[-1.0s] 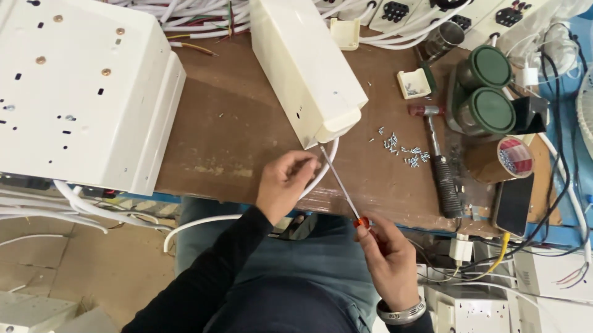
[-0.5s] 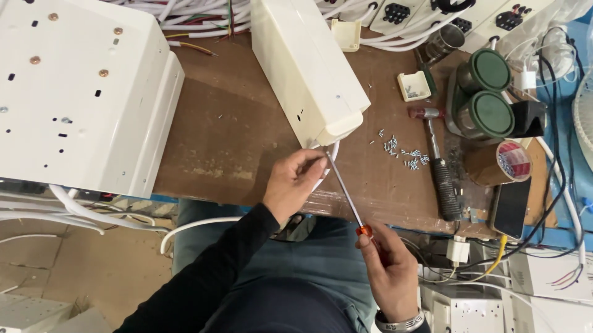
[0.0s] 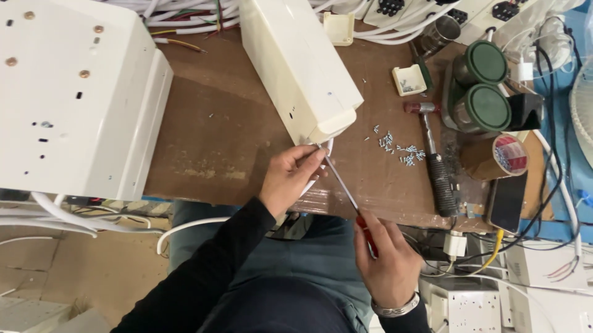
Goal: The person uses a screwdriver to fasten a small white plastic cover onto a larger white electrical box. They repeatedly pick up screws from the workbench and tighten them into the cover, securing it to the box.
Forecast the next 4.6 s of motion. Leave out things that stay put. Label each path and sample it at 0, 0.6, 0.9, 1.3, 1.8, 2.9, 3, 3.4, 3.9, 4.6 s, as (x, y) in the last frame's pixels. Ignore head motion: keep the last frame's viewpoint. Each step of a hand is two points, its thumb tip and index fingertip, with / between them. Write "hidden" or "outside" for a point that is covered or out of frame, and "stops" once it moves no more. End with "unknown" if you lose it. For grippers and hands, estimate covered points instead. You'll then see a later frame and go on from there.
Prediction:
red-handled screwdriver: (357, 210) (348, 213) (347, 215) (347, 214) (347, 216) (346, 217) (343, 218) (354, 239) hidden hidden
left hand: (318, 155)/(326, 153) (317, 151)/(325, 155) (315, 149)/(322, 152) (317, 148)/(324, 153) (319, 150)/(324, 154) (321, 150)/(323, 156) (320, 150)/(321, 155) (314, 166)/(321, 167) (299, 172)/(298, 166) (306, 172)/(304, 167)
right hand: (359, 226)/(366, 209) (368, 221)/(347, 221) (349, 239)/(356, 215) (353, 236)/(356, 216) (359, 235)/(351, 219) (365, 231)/(348, 220) (364, 231)/(348, 219) (362, 262)/(353, 243) (354, 140)/(333, 148) (341, 119)/(325, 131)

